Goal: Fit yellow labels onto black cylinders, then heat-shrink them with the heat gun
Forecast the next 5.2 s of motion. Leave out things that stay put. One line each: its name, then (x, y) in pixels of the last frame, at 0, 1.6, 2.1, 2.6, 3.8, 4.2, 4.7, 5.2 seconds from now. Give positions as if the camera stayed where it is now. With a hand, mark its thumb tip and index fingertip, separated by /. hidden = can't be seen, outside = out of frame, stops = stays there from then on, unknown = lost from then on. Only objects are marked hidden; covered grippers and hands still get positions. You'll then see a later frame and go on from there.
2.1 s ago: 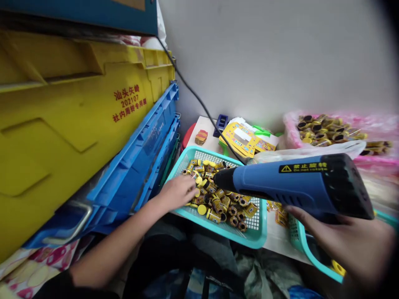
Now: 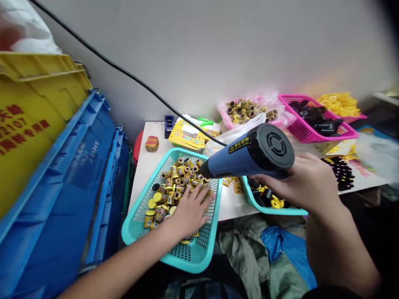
blue and black heat gun: (246, 156) (245, 161) (238, 170) (232, 180) (236, 180) (215, 173) (237, 162) (227, 167)
teal plastic basket: (175, 209) (171, 214) (170, 217) (170, 217) (170, 217) (170, 221) (174, 214) (179, 223)
pile of yellow-labelled cylinders: (177, 196) (174, 213) (176, 215) (173, 215) (172, 218) (171, 222) (174, 211) (180, 218)
left hand: (205, 215)/(213, 194) (164, 200)/(169, 194) (168, 216)/(173, 206) (153, 207)/(157, 208) (147, 223)/(151, 227) (132, 210)/(132, 201) (136, 230)/(128, 217) (170, 244)/(174, 223)
right hand: (255, 174)/(274, 173) (243, 182)/(261, 184) (238, 188)/(251, 188) (236, 191)/(249, 195) (239, 194)/(251, 196) (218, 188)/(231, 190) (234, 181)/(246, 179) unknown

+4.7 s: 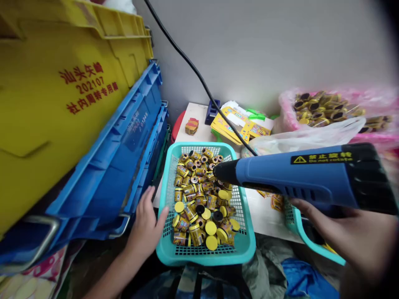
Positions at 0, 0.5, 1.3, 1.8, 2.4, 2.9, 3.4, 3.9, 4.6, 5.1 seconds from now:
blue and black heat gun: (305, 176) (291, 178) (264, 183) (285, 163) (283, 162) (273, 173) (227, 150) (265, 153) (265, 142) (272, 152)
teal plastic basket: (204, 205) (209, 216) stops
pile of yellow-labelled cylinders: (203, 201) (208, 210) (206, 213) (210, 215) (207, 214) (204, 216) (204, 216) (204, 216) (205, 216) (212, 207)
left hand: (167, 204)/(161, 189) (194, 231)/(201, 212) (166, 189)/(169, 186) (200, 188)/(201, 193) (215, 189)/(217, 178) (182, 206)/(190, 206) (161, 192)/(166, 189) (168, 192)/(172, 190) (200, 177)/(204, 176) (198, 169)/(198, 167)

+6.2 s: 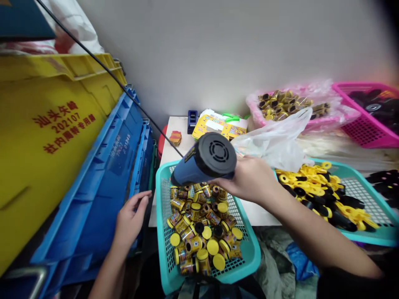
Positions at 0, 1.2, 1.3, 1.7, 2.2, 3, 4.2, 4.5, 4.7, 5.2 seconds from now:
blue and black heat gun: (204, 161) (284, 156) (278, 165) (240, 154) (243, 160) (236, 156) (249, 158) (255, 160) (250, 159) (234, 162)
teal plastic basket: (204, 226) (186, 221) (182, 219) stops
pile of yellow-labelled cylinders: (203, 226) (187, 221) (184, 218) (185, 221) (188, 218) (188, 219) stops
left hand: (147, 197)/(150, 193) (206, 200)/(203, 198) (195, 206)/(196, 204) (181, 189)/(183, 188) (186, 203)/(190, 199) (188, 186)/(191, 186) (158, 183)/(160, 180) (184, 200)/(186, 193) (168, 203)/(173, 196) (152, 197)/(156, 193)
right hand: (210, 180)/(224, 169) (286, 180)/(308, 174) (282, 185)/(298, 180) (240, 173)/(256, 171) (248, 176)/(262, 177) (236, 175)/(253, 171) (251, 175)/(265, 178) (254, 179)/(272, 180) (252, 178)/(267, 179) (237, 179)/(252, 175)

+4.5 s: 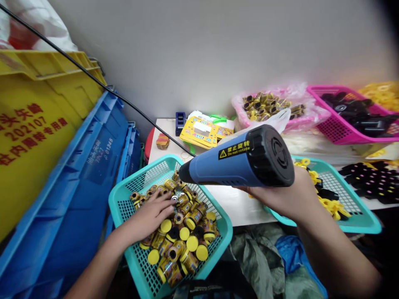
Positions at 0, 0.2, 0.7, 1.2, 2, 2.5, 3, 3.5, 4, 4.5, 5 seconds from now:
blue and black heat gun: (238, 161) (234, 160) (218, 164) (212, 162) (167, 170) (231, 171) (230, 160) (228, 168) (261, 148) (253, 158) (220, 161)
pile of yellow-labelled cylinders: (176, 228) (175, 228) (175, 228) (172, 229) (165, 233) (165, 233) (171, 226) (172, 228) (173, 227) (177, 226) (172, 228)
left hand: (171, 205)/(174, 198) (152, 211)/(159, 203) (136, 205)/(141, 201) (155, 215)/(161, 202) (109, 216)/(109, 205) (142, 211)/(136, 198) (167, 210)/(168, 197) (148, 220)/(153, 213) (180, 188)/(186, 191) (179, 191)/(184, 186) (121, 210)/(115, 199)
right hand: (237, 180)/(256, 181) (236, 179)/(251, 179) (221, 181)/(237, 177) (215, 180)/(231, 173) (169, 191)/(189, 177) (234, 189)/(254, 185) (232, 184)/(249, 176) (233, 186)/(247, 177) (261, 173)/(275, 167) (256, 182)/(266, 177) (226, 184)/(238, 173)

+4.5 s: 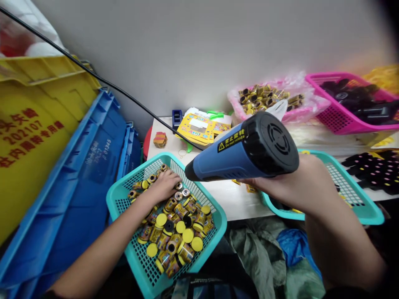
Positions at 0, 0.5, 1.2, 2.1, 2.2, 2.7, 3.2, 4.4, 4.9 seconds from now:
blue and black heat gun: (242, 151) (209, 156) (188, 153) (232, 142) (234, 144) (224, 153) (233, 153) (239, 157) (208, 159)
teal plastic basket: (166, 223) (166, 223) (162, 226) (176, 201) (168, 202) stops
pile of yellow-labelled cylinders: (172, 221) (162, 223) (165, 224) (184, 198) (183, 198) (177, 200) (177, 199) (175, 197) (165, 200)
left hand: (176, 188)/(181, 183) (118, 207)/(113, 198) (134, 219)/(138, 215) (198, 191)/(197, 176) (185, 191)/(183, 180) (124, 211)/(128, 205) (170, 186)/(175, 178) (170, 186)/(173, 180) (118, 213)/(121, 208)
right hand: (242, 175)/(256, 170) (213, 178)/(228, 167) (193, 176)/(209, 163) (232, 166)/(250, 158) (234, 166)/(251, 161) (221, 168)/(236, 167) (233, 171)/(248, 167) (239, 176)/(253, 172) (209, 178)/(228, 174)

